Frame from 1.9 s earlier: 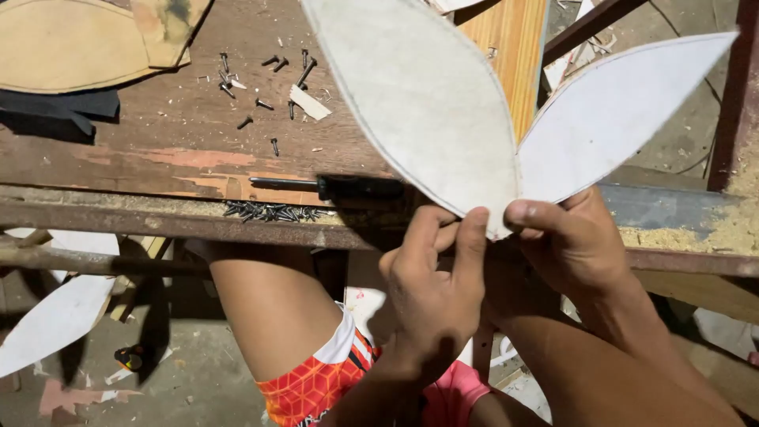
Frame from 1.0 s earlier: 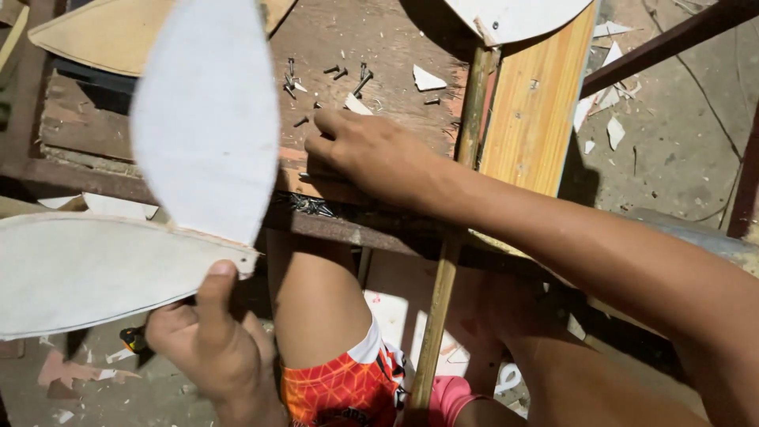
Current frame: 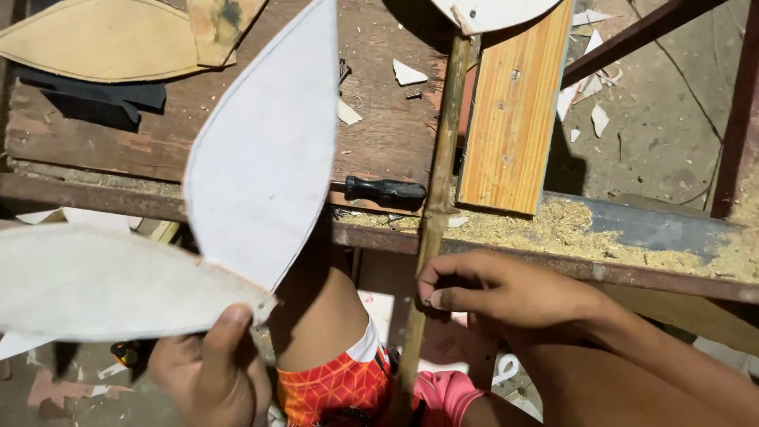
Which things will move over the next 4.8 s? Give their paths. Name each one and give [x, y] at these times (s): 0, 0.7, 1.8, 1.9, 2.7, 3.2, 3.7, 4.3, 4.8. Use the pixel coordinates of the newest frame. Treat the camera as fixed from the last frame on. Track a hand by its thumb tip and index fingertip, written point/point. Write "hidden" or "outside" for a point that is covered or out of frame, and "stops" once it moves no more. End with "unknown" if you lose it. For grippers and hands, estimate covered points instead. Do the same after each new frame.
white two-leaf cutout: [208, 243] [314, 247] [512, 189] [512, 194] [497, 187] [472, 199] [472, 194] [504, 194] [495, 192]
bamboo stick with white leaves attached: [441, 172] [298, 107] stops
small dark screw: hidden hidden [535, 218] [537, 218] [495, 241] [510, 190] [525, 145] [536, 142] [516, 194]
left hand: [233, 303]/[228, 285] [332, 312]/[305, 297] [498, 238]/[494, 232] [495, 240]/[492, 240] [471, 233]/[454, 199] [449, 229]/[433, 182] [449, 224]/[435, 182] [470, 224]/[453, 164] [472, 227]/[448, 188]
right hand: [431, 298]/[428, 308] [530, 193]/[516, 184] [544, 232]/[541, 223] [547, 231]/[544, 222] [506, 246]/[499, 244] [567, 157]/[556, 151] [532, 139]/[524, 145] [541, 141]/[531, 148] [520, 196]/[514, 191]

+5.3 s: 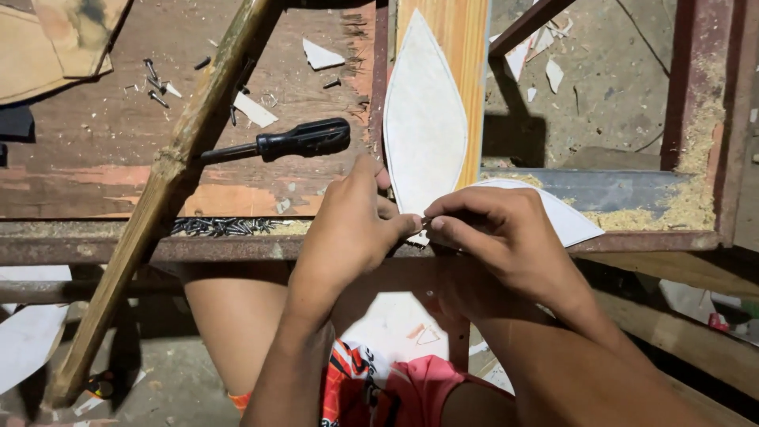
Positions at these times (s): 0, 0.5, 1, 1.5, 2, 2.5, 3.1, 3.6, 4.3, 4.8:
white two-leaf cutout: [433, 178] [418, 177] [421, 181] [422, 178] [480, 152] [492, 136] stops
left hand: [412, 223]/[387, 189] [418, 229]/[393, 194] [414, 229]/[392, 194] [400, 232]/[392, 195] [420, 224]/[394, 198] [423, 228]/[431, 226] [421, 227]/[432, 221] [422, 225]/[433, 215] [417, 235]/[415, 224] [421, 233]/[421, 223]
right hand: [439, 220]/[424, 216] [433, 216]/[427, 217] [434, 220]/[427, 222] [427, 226]/[422, 222] [427, 225]/[433, 230] [433, 224]/[430, 224] [434, 222]/[434, 229] [431, 231]/[443, 240] [429, 228]/[449, 239] [424, 224]/[450, 241]

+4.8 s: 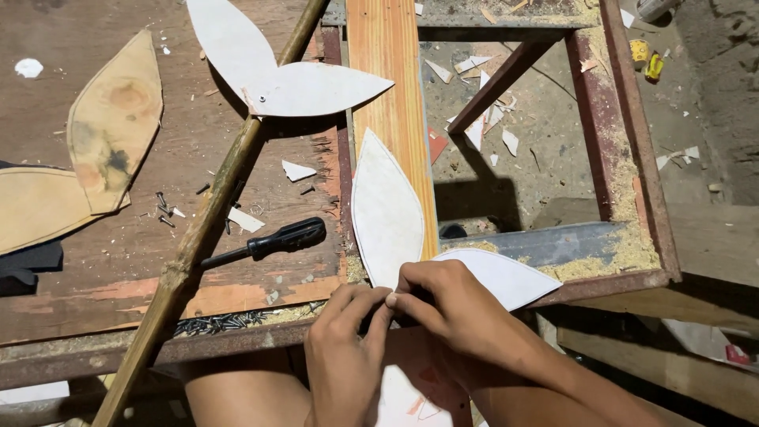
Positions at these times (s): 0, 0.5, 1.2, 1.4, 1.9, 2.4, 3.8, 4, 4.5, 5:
black-handled screwdriver: [269, 244] [269, 244] [269, 244] [240, 253] [290, 238] [385, 275] [411, 279] [410, 282] hidden hidden
left hand: [390, 303]/[389, 294] [387, 304]/[387, 291] [383, 323]/[364, 334] [391, 317]/[361, 336] [366, 346]/[365, 326] [369, 329]/[386, 311] [383, 309]/[393, 292] [388, 307]/[389, 290] [387, 304]/[390, 290] [395, 310]/[390, 317]
right hand: [390, 295]/[414, 308] [394, 302]/[412, 304] [235, 264]/[194, 246] [272, 255]/[249, 233] [309, 251]/[317, 230] [373, 302]/[373, 260] [409, 300]/[401, 266] [415, 297]/[395, 262] [410, 314]/[390, 274] [370, 273]/[441, 300]

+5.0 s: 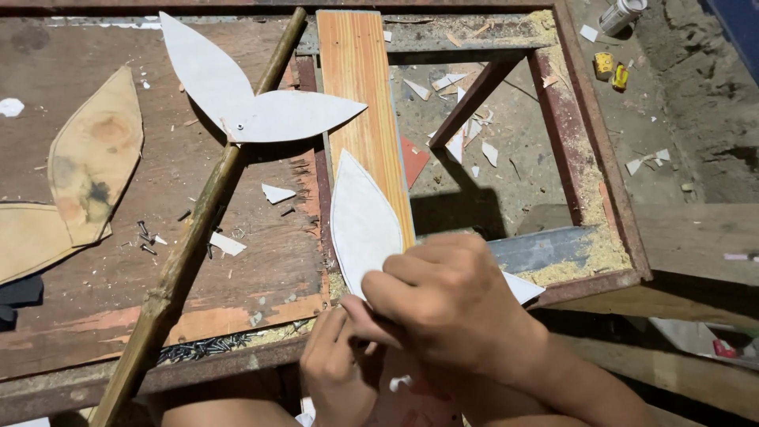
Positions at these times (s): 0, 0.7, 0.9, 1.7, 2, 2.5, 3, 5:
left hand: [373, 322]/[369, 329] [347, 336]/[359, 357] [366, 317]/[377, 332] [371, 317]/[368, 312] [386, 325]/[374, 322] [383, 301]/[383, 338] [365, 318]/[372, 329] outside/[321, 419]
right hand: [342, 287]/[409, 309] [351, 324]/[342, 303] [375, 353]/[339, 293] [347, 288]/[411, 290] [341, 295]/[412, 299] [335, 306]/[407, 306] [324, 336]/[376, 296] [331, 409]/[325, 261]

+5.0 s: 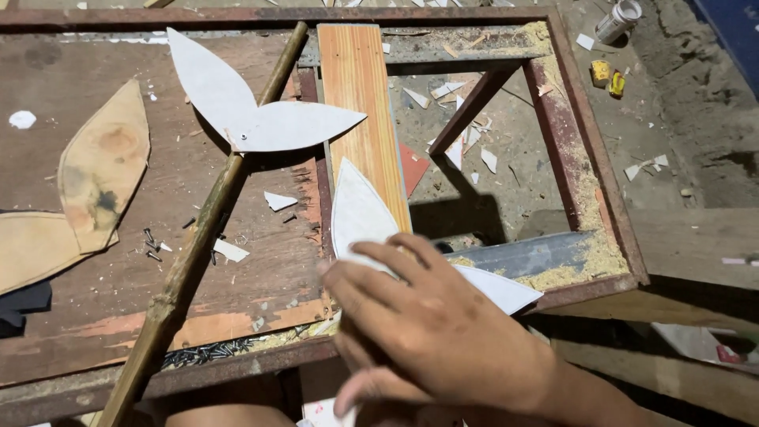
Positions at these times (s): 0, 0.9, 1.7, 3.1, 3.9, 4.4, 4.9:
left hand: outside/[322, 426] [324, 364]/[330, 343] [362, 310]/[372, 273] [368, 309]/[403, 304] [373, 313]/[403, 321] [367, 308]/[389, 301] [374, 320]/[361, 316]
right hand: [331, 411]/[326, 267] outside/[331, 291] outside/[332, 279] [379, 353]/[443, 325] [421, 307]/[454, 303] [410, 379]/[402, 291] [397, 355]/[376, 319]

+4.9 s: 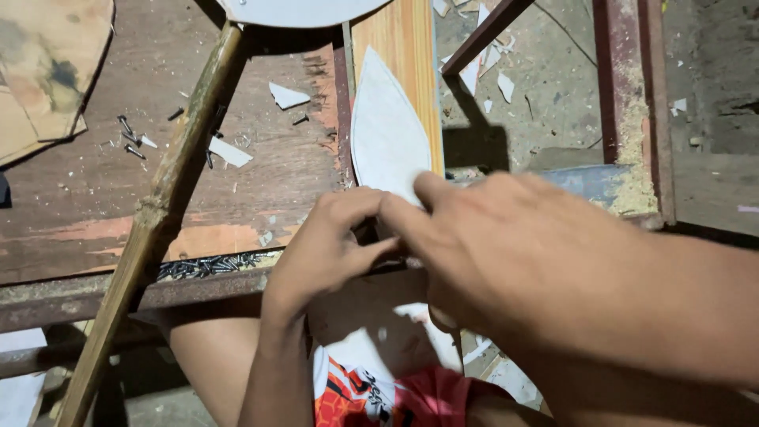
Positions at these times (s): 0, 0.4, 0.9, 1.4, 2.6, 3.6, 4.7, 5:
black-handled screwdriver: hidden hidden hidden [438, 214] [424, 241] [418, 233] [434, 245] [444, 237]
left hand: [407, 241]/[393, 235] [403, 241]/[401, 237] [202, 160]/[251, 107] [198, 161]/[247, 105] [422, 240]/[435, 218] [401, 246]/[395, 240] [399, 244]/[401, 236] [401, 242]/[402, 236]
right hand: [444, 278]/[417, 238] [441, 240]/[442, 229] [420, 227]/[528, 251] [470, 297]/[445, 190] [453, 299]/[504, 238] [443, 293]/[419, 192] [419, 280]/[522, 249] [431, 292]/[522, 239]

